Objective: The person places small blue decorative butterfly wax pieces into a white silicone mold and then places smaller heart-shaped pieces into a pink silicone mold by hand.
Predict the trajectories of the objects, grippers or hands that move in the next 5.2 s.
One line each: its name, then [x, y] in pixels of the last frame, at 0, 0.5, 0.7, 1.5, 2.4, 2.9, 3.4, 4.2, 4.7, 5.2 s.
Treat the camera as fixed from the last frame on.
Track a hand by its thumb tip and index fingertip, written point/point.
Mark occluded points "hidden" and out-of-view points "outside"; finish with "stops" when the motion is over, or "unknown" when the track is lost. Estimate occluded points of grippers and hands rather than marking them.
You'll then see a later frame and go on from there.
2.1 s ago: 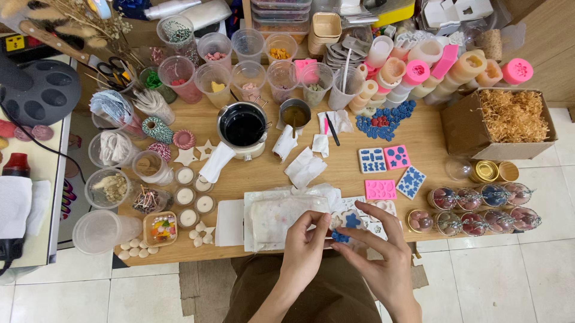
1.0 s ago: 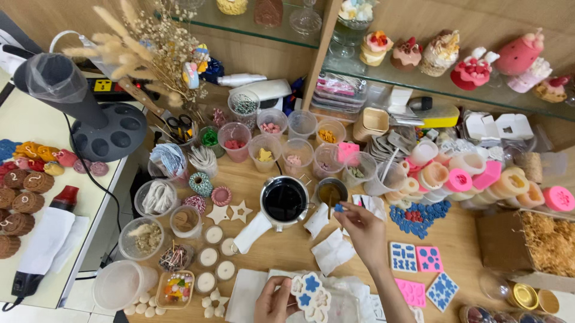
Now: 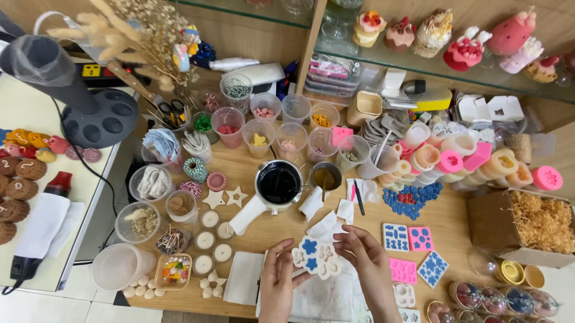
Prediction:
white flower-shaped silicone mold: [316, 257] [333, 273] [342, 283] [353, 300] [359, 296] [356, 292] [358, 284] [340, 293] [329, 289] [339, 291]
larger blue wax flower: [309, 246] [330, 262] [336, 275] [349, 291] [354, 286] [359, 286] [374, 283] [408, 276] [431, 221] [425, 216]
small star-like blue wax flower: [311, 264] [333, 280] [341, 293] [355, 310] [359, 306] [361, 301] [363, 296] [340, 300] [328, 297] [338, 297]
left hand: [288, 255]/[293, 242] [310, 266]/[317, 254] [327, 270]/[333, 270] [341, 282]/[348, 286] [345, 278]/[351, 286] [347, 279]/[351, 287] [347, 276]/[349, 285] [322, 282]/[324, 289] [314, 276]/[311, 281] [324, 278]/[321, 283]
right hand: [353, 236]/[342, 228] [347, 268]/[343, 251] [346, 276]/[341, 266] [362, 289]/[354, 284] [367, 284]/[360, 277] [358, 298]/[367, 276] [371, 298]/[381, 276] [418, 285]/[416, 270] [435, 224]/[440, 218] [433, 218]/[437, 212]

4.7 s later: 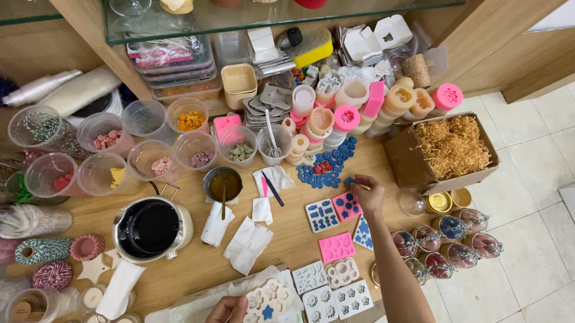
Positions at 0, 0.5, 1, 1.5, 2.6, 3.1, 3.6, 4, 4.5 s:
white flower-shaped silicone mold: [267, 302] [273, 307] [271, 300] outside outside outside outside outside outside
small star-like blue wax flower: [268, 312] [273, 314] [272, 310] outside outside outside outside outside outside
left hand: [245, 298]/[245, 304] [251, 302]/[252, 307] [245, 300]/[253, 301] outside/[255, 322] outside outside outside outside outside
right hand: [353, 184]/[357, 174] [350, 177]/[353, 168] [361, 187]/[362, 179] outside/[280, 318] outside outside outside outside outside

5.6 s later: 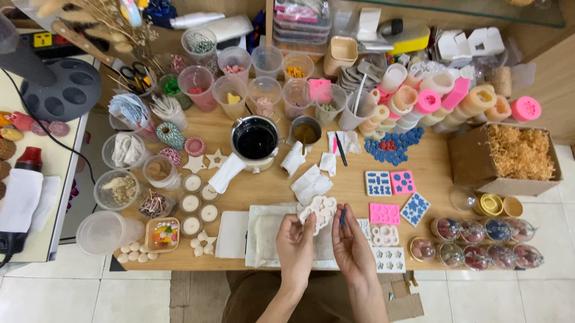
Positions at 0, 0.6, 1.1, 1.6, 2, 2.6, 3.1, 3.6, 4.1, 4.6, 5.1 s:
white flower-shaped silicone mold: [318, 214] [274, 208] [254, 207] [328, 214] [364, 210] [353, 206] stops
white square bow and candy mold: [377, 183] [377, 183] [377, 183] [377, 183] [377, 183] [377, 183] [377, 183] [379, 181] [384, 224] [337, 275] [341, 233]
small star-like blue wax flower: [342, 217] [304, 141] hidden hidden hidden hidden hidden hidden hidden hidden hidden
blue wax candy piece: hidden hidden hidden hidden hidden hidden hidden hidden [379, 198] [349, 220] [321, 240]
blue wax candy-bow piece: hidden hidden hidden hidden hidden hidden hidden hidden [372, 210] [351, 229] [332, 247]
left hand: [312, 216]/[311, 224] [266, 213]/[264, 215] [246, 204]/[245, 208] [322, 216]/[316, 219] [323, 220]/[319, 211] [312, 228]/[309, 225] [297, 234]/[298, 227] [307, 236]/[306, 230] [349, 205]/[356, 199] [335, 251]/[334, 254] [317, 252]/[316, 245]
right hand: [350, 215]/[345, 206] [310, 122]/[301, 124] [304, 70]/[287, 72] [346, 206]/[338, 192] [376, 209]/[371, 198] [368, 203]/[367, 193] [417, 201]/[423, 175] [378, 196]/[387, 166] [379, 251]/[410, 186] [358, 258]/[348, 242] [355, 241]/[349, 227]

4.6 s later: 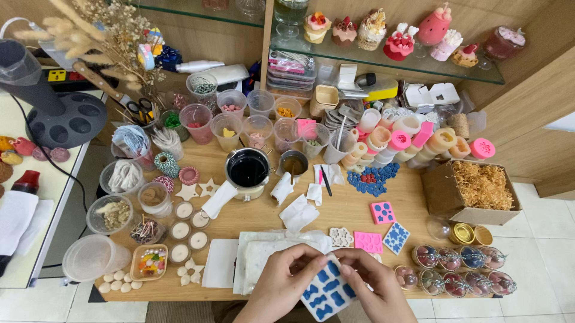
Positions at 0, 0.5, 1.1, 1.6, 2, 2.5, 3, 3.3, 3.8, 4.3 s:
white square bow and candy mold: [327, 288] [332, 251] [336, 261] [340, 261] [343, 261] [337, 264] [339, 263] [340, 262] [342, 256] [345, 254]
blue wax candy piece: [336, 237] [313, 257] [314, 270] [317, 269] [320, 269] [314, 272] [314, 270] [315, 270] [317, 264] [318, 257]
blue wax candy-bow piece: [339, 246] [322, 263] hidden hidden hidden hidden hidden hidden hidden hidden
left hand: [324, 262]/[324, 266] [309, 266]/[308, 260] [308, 259]/[305, 265] [311, 259]/[309, 263] [314, 258]/[314, 262] [309, 257]/[312, 265] [307, 254]/[317, 266] [308, 256]/[317, 265] [310, 251]/[319, 248] [304, 248]/[321, 250]
right hand: [345, 272]/[337, 259] [343, 258]/[337, 247] [328, 270]/[336, 251] [329, 270]/[339, 250] [332, 270]/[344, 249] [327, 269]/[334, 253] [327, 268]/[338, 255] [328, 266]/[339, 251] [322, 260]/[341, 250] [328, 258]/[343, 247]

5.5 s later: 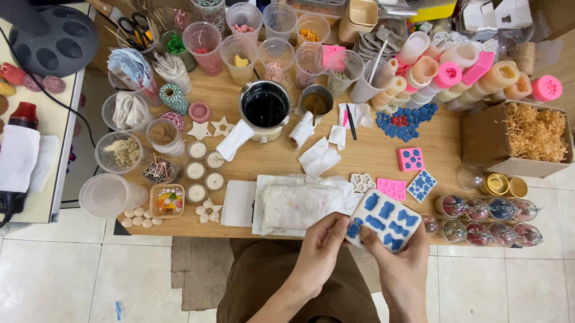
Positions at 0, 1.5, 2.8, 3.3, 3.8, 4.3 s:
white square bow and candy mold: [384, 223] [362, 212] [360, 221] [366, 223] [362, 220] [363, 216]
blue wax candy piece: [354, 229] [302, 210] stops
left hand: [346, 219]/[357, 231] [306, 213]/[306, 201] [330, 213]/[338, 217] [334, 214]/[341, 218] [331, 206]/[340, 208] [319, 209]/[334, 208]
right hand: [366, 231]/[387, 214] [350, 214]/[366, 204] [345, 223]/[367, 210] [347, 225]/[375, 213] [348, 224]/[376, 211] [350, 220]/[377, 207]

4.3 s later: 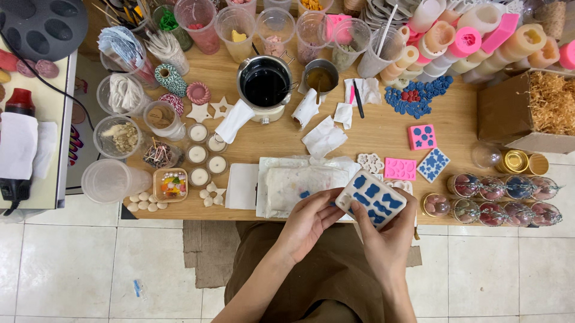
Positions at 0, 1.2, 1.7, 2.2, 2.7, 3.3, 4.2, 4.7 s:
white square bow and candy mold: [370, 200] [369, 206] [374, 196] [372, 197] [371, 197] [361, 187] [332, 199] [339, 196]
blue wax candy-bow piece: hidden [367, 217] [370, 212] [371, 215] [371, 217] [369, 211] [452, 128] [432, 111]
left hand: [324, 193]/[340, 192] [351, 209]/[350, 198] [368, 216]/[355, 183] [364, 213]/[356, 186] [366, 214]/[358, 191] [358, 209]/[349, 187] [330, 207]/[320, 187] [337, 205]/[325, 190]
right hand: [356, 205]/[386, 191] [368, 221]/[380, 188] [385, 215]/[391, 197] [385, 213]/[389, 197] [381, 215]/[397, 191] [369, 224]/[376, 201] [461, 126]/[458, 123] [438, 110]/[440, 108]

